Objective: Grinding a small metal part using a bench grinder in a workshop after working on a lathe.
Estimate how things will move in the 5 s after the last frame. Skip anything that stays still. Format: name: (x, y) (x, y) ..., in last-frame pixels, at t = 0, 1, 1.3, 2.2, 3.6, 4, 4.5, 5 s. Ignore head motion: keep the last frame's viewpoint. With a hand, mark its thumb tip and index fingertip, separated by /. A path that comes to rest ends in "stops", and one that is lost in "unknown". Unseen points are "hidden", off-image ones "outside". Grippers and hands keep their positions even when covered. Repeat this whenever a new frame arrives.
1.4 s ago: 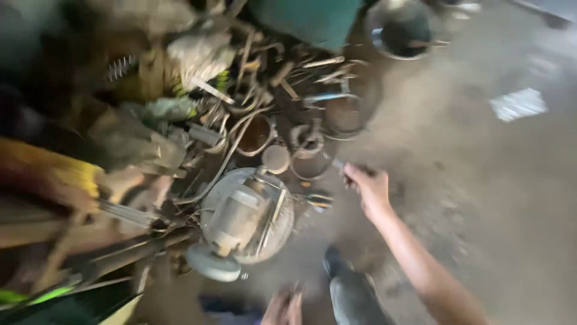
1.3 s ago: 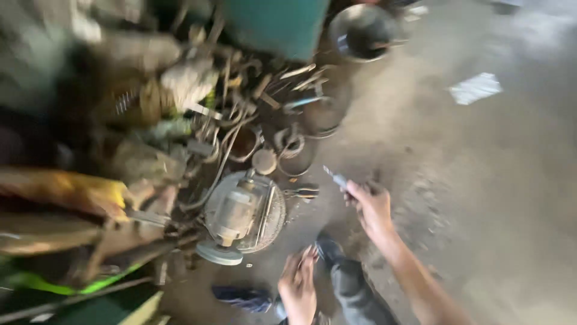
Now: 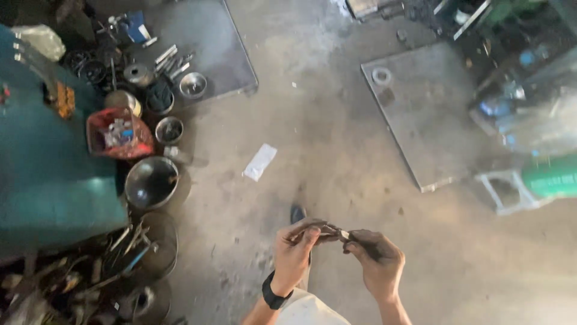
small metal part with thin pointed tip: (344, 236) outside outside outside outside outside outside outside
left hand: (316, 227)/(325, 223) outside outside outside outside outside outside outside
right hand: (350, 243)/(354, 234) outside outside outside outside outside outside outside

